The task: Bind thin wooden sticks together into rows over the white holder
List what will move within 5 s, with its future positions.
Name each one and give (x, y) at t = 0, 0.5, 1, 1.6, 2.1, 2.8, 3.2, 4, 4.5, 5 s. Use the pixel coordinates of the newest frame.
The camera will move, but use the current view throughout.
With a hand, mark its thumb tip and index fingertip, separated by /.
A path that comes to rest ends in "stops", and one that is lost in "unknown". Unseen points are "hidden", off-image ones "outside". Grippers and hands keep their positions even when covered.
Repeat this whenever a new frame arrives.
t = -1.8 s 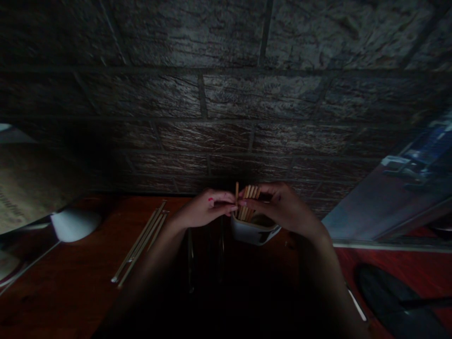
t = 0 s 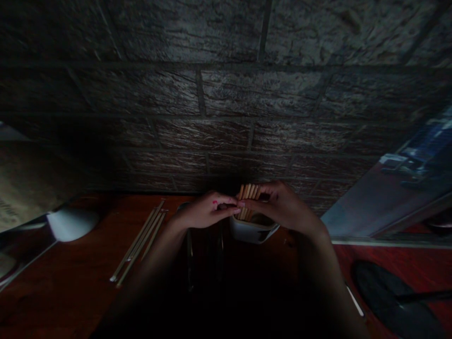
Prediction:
right hand: (242, 204)/(240, 206) (242, 203)/(241, 204) (242, 208)/(240, 209) (243, 211)/(240, 211) (244, 208)/(238, 203) (245, 205)/(239, 203) (246, 204)/(237, 201) (249, 198)/(244, 194) (245, 201)/(241, 199) (245, 199)/(241, 197)

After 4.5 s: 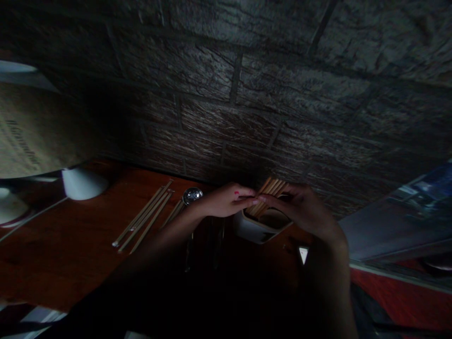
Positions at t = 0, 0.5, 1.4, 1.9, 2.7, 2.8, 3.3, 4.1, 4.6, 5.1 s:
bundle of wooden chopsticks: (266, 197) (264, 195) (273, 186) (268, 184) stops
right hand: (263, 198)/(257, 195) (262, 195)/(256, 193) (274, 184)/(270, 183) (270, 187)/(267, 183) (272, 193)/(269, 190) stops

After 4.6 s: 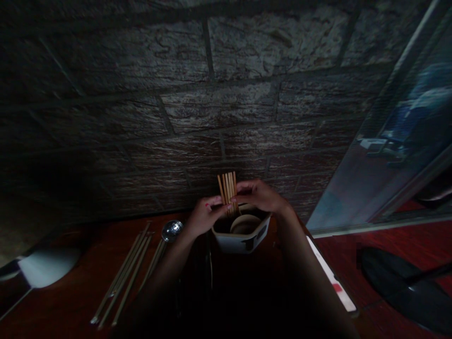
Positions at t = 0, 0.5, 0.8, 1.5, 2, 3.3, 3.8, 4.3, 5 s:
left hand: (233, 206)/(235, 201) (233, 208)/(235, 208) (233, 208)/(236, 207) (230, 199)/(229, 187) (229, 194)/(228, 184) (231, 195)/(228, 191) (233, 196)/(231, 191) (233, 197)/(231, 192) (233, 202)/(235, 198)

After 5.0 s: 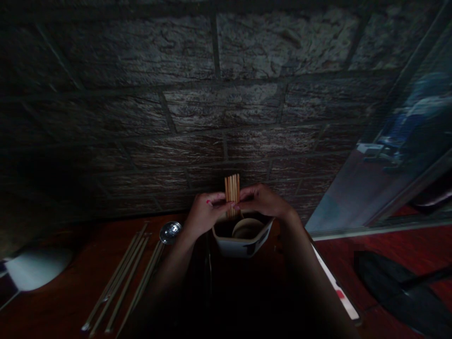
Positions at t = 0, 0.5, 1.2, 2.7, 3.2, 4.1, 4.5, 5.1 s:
left hand: (236, 204)/(237, 200) (235, 204)/(238, 201) (237, 202)/(237, 195) (236, 201)/(237, 196) (232, 198)/(229, 188) (232, 200)/(231, 193) (231, 201)/(230, 194) (236, 212)/(238, 207)
right hand: (235, 209)/(233, 207) (235, 211)/(232, 207) (234, 206)/(232, 205) (232, 208)/(231, 207) (235, 202)/(231, 197) (234, 202)/(228, 198) (234, 204)/(230, 200) (235, 210)/(233, 207)

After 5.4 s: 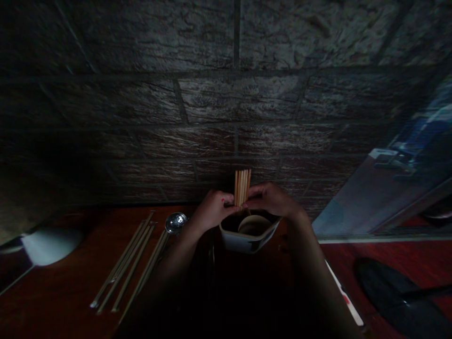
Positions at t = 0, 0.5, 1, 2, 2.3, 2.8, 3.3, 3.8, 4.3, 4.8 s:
bundle of wooden chopsticks: (242, 192) (248, 197) (248, 199) (243, 189) stops
left hand: (243, 209)/(246, 208) (243, 213)/(241, 217) (240, 211)/(241, 215) (244, 209)/(247, 204) (243, 210)/(246, 204) (241, 202)/(243, 200) (242, 201)/(244, 199) (243, 203)/(246, 201) (242, 203)/(243, 203) (243, 202)/(243, 197)

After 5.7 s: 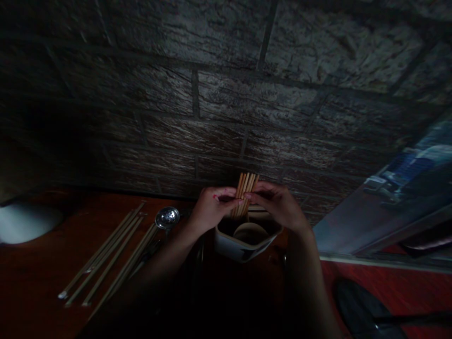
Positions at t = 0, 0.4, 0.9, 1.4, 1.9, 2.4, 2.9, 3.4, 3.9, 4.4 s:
bundle of wooden chopsticks: (244, 194) (244, 194) (244, 194) (267, 182) (309, 165) (277, 184) (261, 196) (255, 195) stops
left hand: (244, 202)/(244, 197) (244, 203)/(244, 199) (246, 205)/(247, 200) (263, 193)/(269, 188) (303, 175)/(306, 171) (277, 193)/(277, 191) (260, 214)/(264, 211) (252, 212)/(255, 211) (256, 205)/(258, 205) (255, 207)/(258, 200)
right hand: (247, 198)/(244, 194) (247, 201)/(244, 197) (245, 203)/(243, 201) (266, 191)/(261, 184) (318, 171)/(307, 168) (279, 191)/(273, 186) (267, 219)/(258, 205) (258, 212)/(252, 200) (260, 200)/(255, 198) (257, 203)/(253, 200)

